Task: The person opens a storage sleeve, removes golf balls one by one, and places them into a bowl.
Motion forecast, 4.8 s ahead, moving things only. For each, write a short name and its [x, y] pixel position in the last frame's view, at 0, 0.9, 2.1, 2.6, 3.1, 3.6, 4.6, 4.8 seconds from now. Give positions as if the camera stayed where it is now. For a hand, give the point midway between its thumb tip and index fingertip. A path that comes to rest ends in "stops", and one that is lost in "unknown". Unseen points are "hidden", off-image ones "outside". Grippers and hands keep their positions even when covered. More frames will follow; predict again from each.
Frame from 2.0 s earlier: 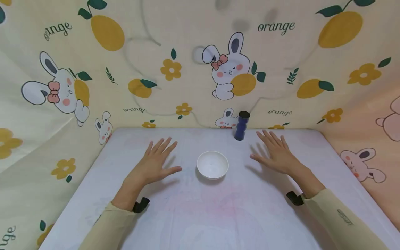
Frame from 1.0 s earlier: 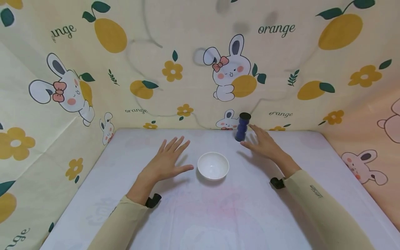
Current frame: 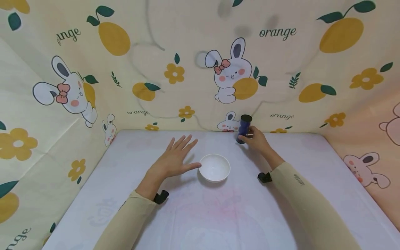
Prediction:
clear plastic storage tube: [244, 130] [243, 134] [236, 142] [231, 149] [228, 153] stops
black tube cap: [246, 118] [243, 121] [223, 134] [215, 144] [210, 148] [209, 152] stops
blue golf ball: [245, 124] [243, 127] [229, 137] [221, 146] [217, 151] [216, 154] stops
blue golf ball: [243, 131] [242, 134] [237, 142] [231, 149] [228, 154] stops
blue golf ball: [242, 136] [242, 141] [245, 147] [241, 153] [238, 157] stops
right hand: [246, 132] [245, 134] [239, 143] [235, 151] [231, 155] stops

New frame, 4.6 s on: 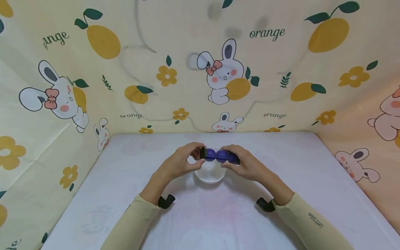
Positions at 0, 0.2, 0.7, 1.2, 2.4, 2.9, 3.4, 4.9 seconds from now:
black tube cap: [202, 153] [203, 153] [204, 154] [202, 157] [200, 160] [200, 161] [201, 158] [203, 153]

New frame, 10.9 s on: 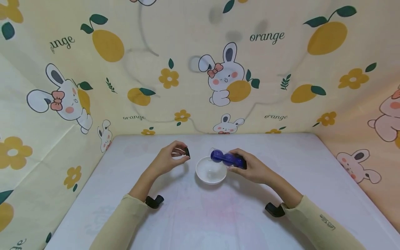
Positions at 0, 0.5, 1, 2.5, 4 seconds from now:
black tube cap: [187, 153] [182, 158] [181, 162] [180, 165] hidden
left hand: [192, 153] [187, 158] [186, 161] [193, 157] [212, 158]

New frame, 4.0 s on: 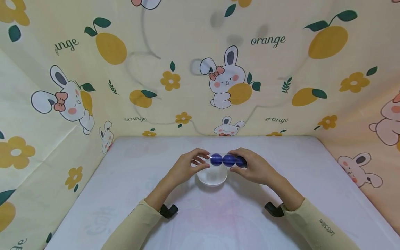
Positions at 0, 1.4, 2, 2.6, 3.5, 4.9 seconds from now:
blue golf ball: [216, 160] [209, 161] [205, 160] [207, 171] [214, 178] [214, 178]
left hand: [213, 160] [213, 161] [210, 161] [212, 171] [211, 159] [214, 159]

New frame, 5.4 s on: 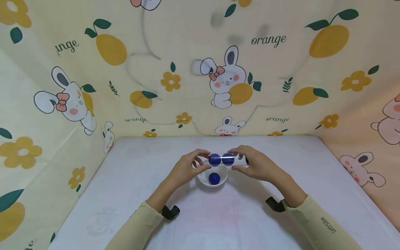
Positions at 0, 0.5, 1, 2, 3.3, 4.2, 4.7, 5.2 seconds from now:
blue golf ball: [214, 160] [210, 160] [205, 159] [205, 166] [210, 170] stops
blue golf ball: [228, 159] [223, 160] [225, 159] [226, 160] [224, 158] [225, 156] [224, 158] [217, 159]
left hand: [214, 160] [213, 161] [209, 159] [209, 166] [213, 160] stops

